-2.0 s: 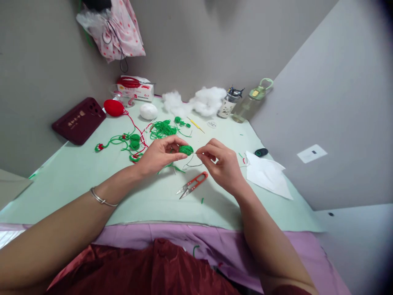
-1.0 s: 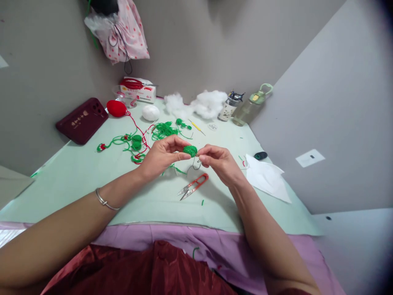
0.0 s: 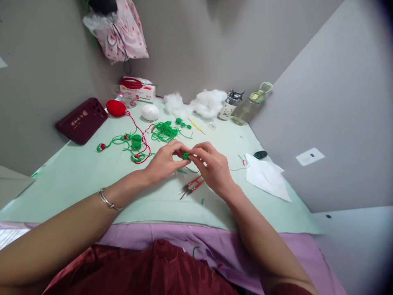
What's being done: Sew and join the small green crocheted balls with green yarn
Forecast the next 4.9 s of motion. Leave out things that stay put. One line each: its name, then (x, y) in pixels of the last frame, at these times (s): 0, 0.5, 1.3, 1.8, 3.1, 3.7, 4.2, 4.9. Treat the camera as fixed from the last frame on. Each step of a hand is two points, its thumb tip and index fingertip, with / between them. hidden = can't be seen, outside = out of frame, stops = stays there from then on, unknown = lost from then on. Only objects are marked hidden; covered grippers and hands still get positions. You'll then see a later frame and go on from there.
small green crocheted ball: (185, 156) (178, 150) (185, 150) (186, 151) (190, 162) (189, 162) (179, 143) (183, 149)
orange-handled thread snips: (193, 186) (193, 186) (193, 186) (193, 186) (193, 186) (193, 186) (193, 186) (200, 151)
sewing needle: hidden hidden (196, 150) (197, 154) (225, 143) (244, 144) hidden hidden
left hand: (190, 160)/(191, 157) (179, 156)/(182, 151) (188, 157)/(191, 148) (189, 158)/(192, 149) (193, 168)/(195, 161) (190, 154)/(190, 156) (177, 139)/(186, 137) (186, 152)/(191, 138)
right hand: (192, 156)/(190, 158) (256, 130)/(254, 138) (204, 152)/(200, 154) (202, 155)/(197, 159) (229, 135)/(227, 142) (248, 141)/(256, 141) (211, 165)/(207, 159) (205, 157)/(201, 155)

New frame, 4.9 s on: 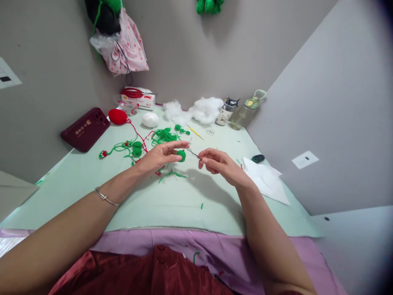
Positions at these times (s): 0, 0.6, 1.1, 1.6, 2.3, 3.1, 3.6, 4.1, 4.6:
small green crocheted ball: (181, 155) (183, 160) (183, 160) (179, 155) (176, 159) (175, 157) (174, 157) (169, 158) (169, 157)
orange-handled thread snips: (198, 157) (195, 160) (198, 156) (199, 185) (199, 185) (199, 185) (198, 185) (195, 159) (191, 156)
sewing needle: hidden hidden hidden (219, 152) (214, 150) (186, 154) hidden hidden hidden
left hand: (184, 158)/(189, 144) (186, 165)/(193, 150) (185, 165)/(193, 149) (182, 157)/(187, 143) (175, 151)/(171, 154) (189, 157)/(187, 156) (181, 148)/(179, 151) stops
right hand: (203, 162)/(199, 160) (197, 164)/(194, 162) (201, 160)/(198, 158) (222, 149)/(218, 153) (218, 150)/(217, 151) (186, 153)/(185, 155) (200, 187)/(197, 178) (197, 166)/(194, 164) (191, 160)/(187, 153)

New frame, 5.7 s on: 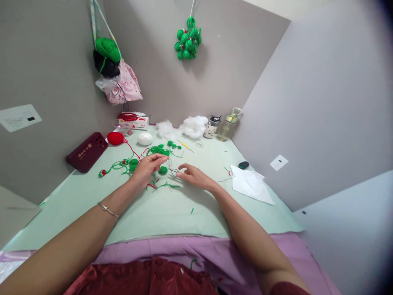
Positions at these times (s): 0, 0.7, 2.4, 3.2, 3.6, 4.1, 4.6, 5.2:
small green crocheted ball: (163, 170) (163, 171) (162, 171) (166, 177) (169, 179) (161, 171) (170, 161) (168, 157)
orange-handled thread snips: (181, 173) (178, 167) (220, 166) (209, 172) stops
left hand: (169, 158)/(168, 159) (172, 162)/(172, 163) (165, 155)/(164, 157) (179, 178)/(175, 181) (177, 175)/(174, 177) (163, 159)/(162, 161) (171, 162)/(173, 161) (166, 156)/(167, 155)
right hand: (177, 173)/(177, 172) (176, 168)/(177, 171) (221, 151)/(223, 146) (178, 173)/(180, 174) (179, 176)/(177, 177) (186, 167)/(181, 168) (180, 166)/(181, 169) (176, 170)/(177, 172)

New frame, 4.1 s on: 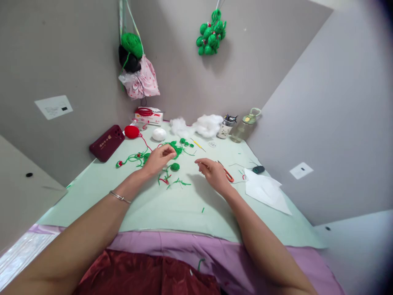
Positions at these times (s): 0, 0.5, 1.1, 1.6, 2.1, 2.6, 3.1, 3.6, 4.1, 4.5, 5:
small green crocheted ball: (175, 167) (184, 158) (183, 153) (172, 149) (189, 177) (192, 180) (188, 180) (184, 179) stops
green yarn scrap: (182, 182) (182, 182) (183, 181) (198, 176) (195, 178) (196, 184) (196, 183) (197, 184) (206, 153) stops
left hand: (178, 155)/(176, 157) (186, 159)/(187, 158) (182, 152)/(182, 152) (170, 145)/(170, 148) (180, 154)/(179, 153) (194, 172)/(191, 174) (195, 169)/(192, 165) (193, 163)/(191, 176) (181, 153)/(185, 155) (191, 164)/(197, 161) (192, 167)/(199, 163)
right hand: (200, 165)/(194, 166) (195, 164)/(195, 167) (191, 167)/(191, 170) (214, 154)/(214, 156) (207, 157)/(207, 159) (207, 156)/(207, 157) (198, 164)/(198, 165) (191, 170)/(191, 171) (203, 161)/(204, 163) (194, 164)/(194, 168) (193, 164)/(194, 170)

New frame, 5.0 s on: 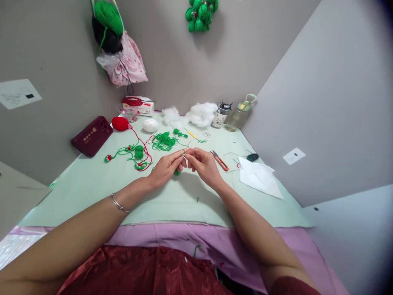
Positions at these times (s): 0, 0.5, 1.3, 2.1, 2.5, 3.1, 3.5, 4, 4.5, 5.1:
small green crocheted ball: (177, 172) (179, 171) hidden (179, 165) (181, 167) (172, 166) (186, 170) (177, 168) stops
left hand: (185, 157)/(193, 153) (185, 158)/(193, 154) (184, 159)/(191, 160) (181, 160)/(188, 154) (186, 161)/(189, 160) (184, 151)/(188, 156) (176, 144)/(179, 151) (183, 152)/(187, 155) (181, 157)/(189, 156) (180, 157)/(189, 151)
right hand: (185, 155)/(187, 160) (185, 154)/(187, 161) (185, 156)/(186, 161) (185, 156)/(184, 159) (184, 156)/(185, 161) (192, 147)/(192, 153) (186, 153)/(188, 158) (192, 147)/(192, 152) (185, 154)/(184, 158) (185, 156)/(185, 160)

